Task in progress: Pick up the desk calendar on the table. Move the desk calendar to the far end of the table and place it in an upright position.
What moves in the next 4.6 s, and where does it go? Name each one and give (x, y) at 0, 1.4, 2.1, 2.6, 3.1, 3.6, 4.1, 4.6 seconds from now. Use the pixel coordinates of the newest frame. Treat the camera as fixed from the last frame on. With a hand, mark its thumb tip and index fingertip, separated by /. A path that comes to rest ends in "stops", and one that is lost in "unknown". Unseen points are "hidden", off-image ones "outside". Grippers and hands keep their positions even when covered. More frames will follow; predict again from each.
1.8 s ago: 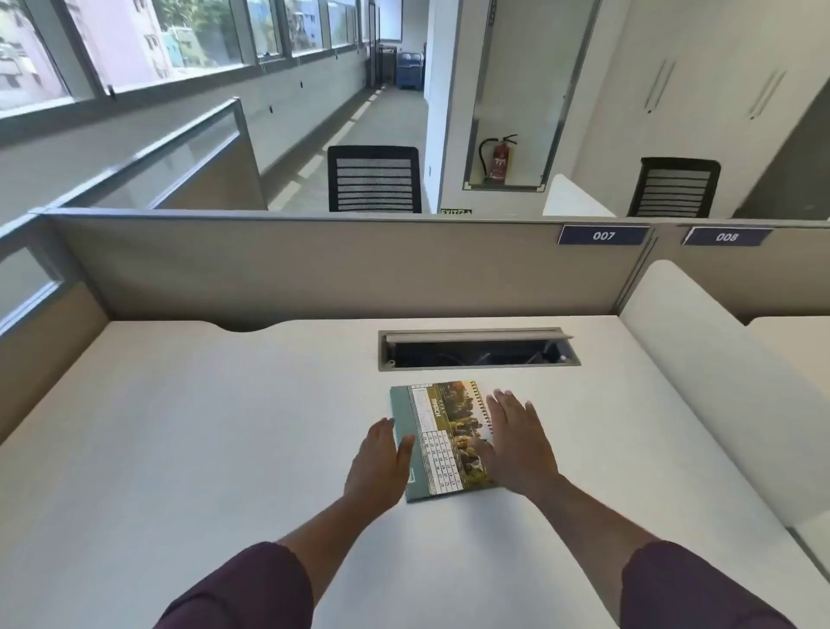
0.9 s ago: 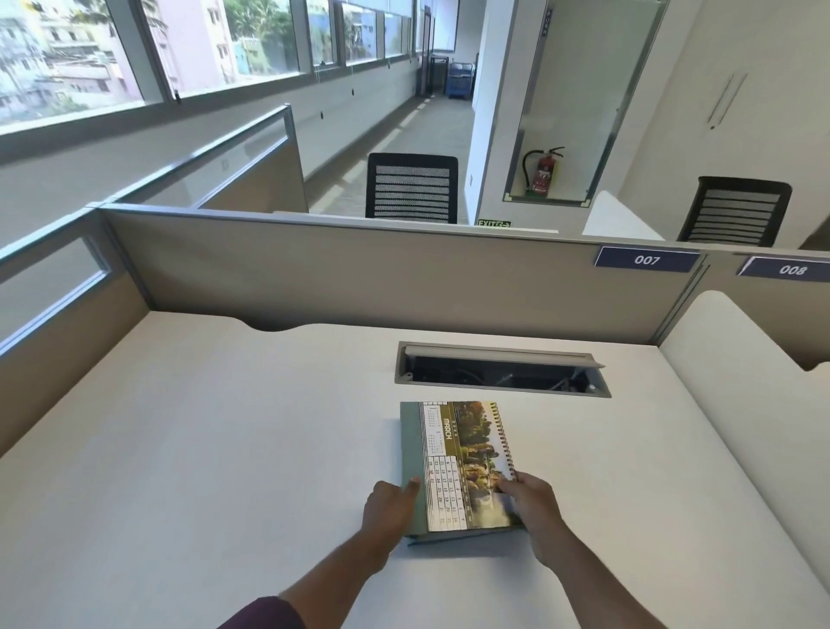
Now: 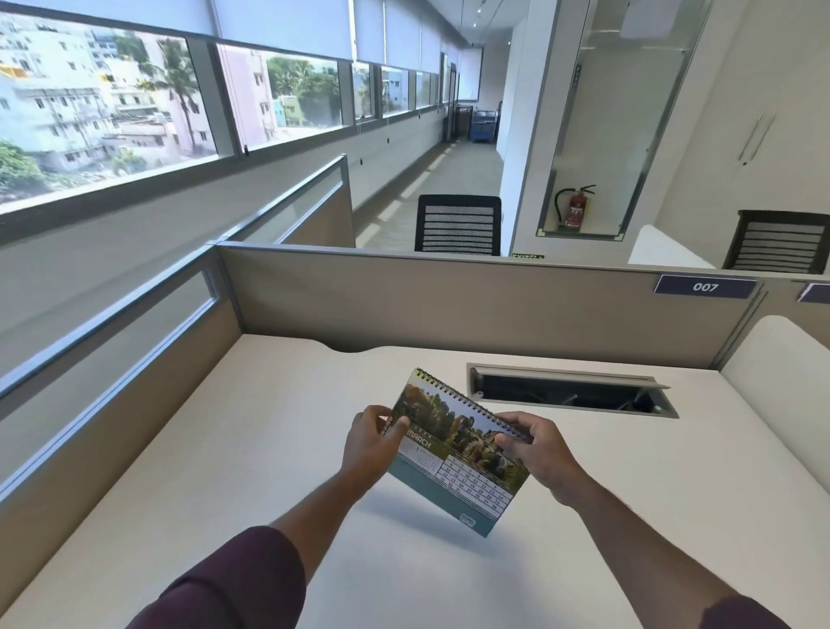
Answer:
spiral-bound desk calendar: (456, 451) (306, 398) (302, 392) (283, 389) (275, 385) (278, 383) stops
left hand: (401, 417)/(395, 416) (236, 364)/(250, 371) (241, 362)/(252, 368) (234, 375)/(243, 377) (228, 367)/(241, 380) (232, 381)/(241, 393) (237, 390)/(240, 397) (228, 401)/(223, 404)
right hand: (495, 435)/(492, 422) (366, 424)/(351, 428) (354, 420)/(345, 426) (342, 344)/(321, 367) (324, 339)/(310, 363) (324, 360)/(305, 375) (321, 358)/(305, 378) (326, 384)/(331, 386)

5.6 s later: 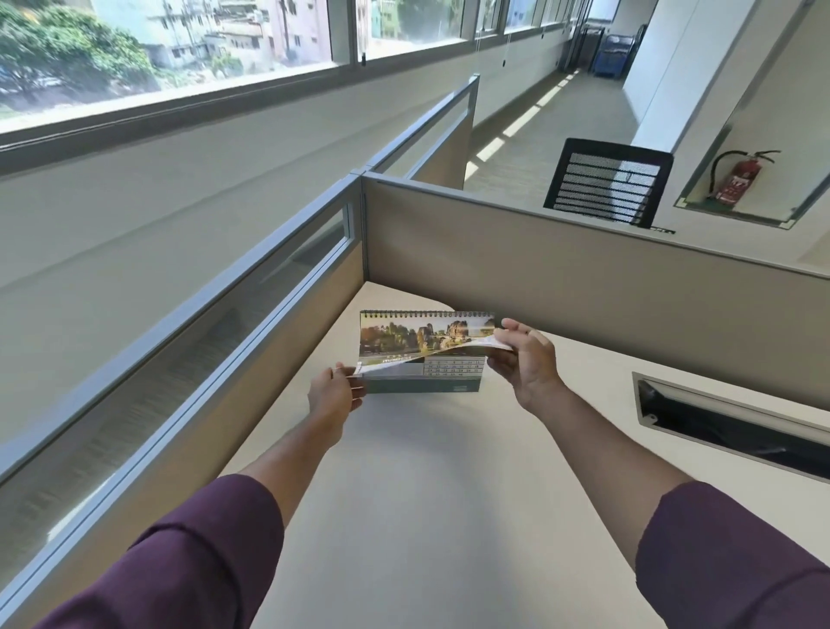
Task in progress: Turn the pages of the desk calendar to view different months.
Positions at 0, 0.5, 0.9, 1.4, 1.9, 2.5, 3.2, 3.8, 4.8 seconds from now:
left hand: (334, 368)/(354, 375) (352, 372)/(362, 372) (369, 373)/(375, 357) (373, 375)/(369, 362) (346, 384)/(361, 374) (369, 384)/(363, 374) (366, 365)/(369, 363) (343, 300)/(373, 304) (365, 345)/(368, 306)
right hand: (495, 334)/(500, 325) (474, 300)/(494, 277) (479, 360)/(481, 350) (467, 365)/(486, 371) (489, 350)/(495, 351) (533, 286)/(465, 302) (522, 283)/(474, 290) (553, 263)/(503, 264) (484, 336)/(467, 308)

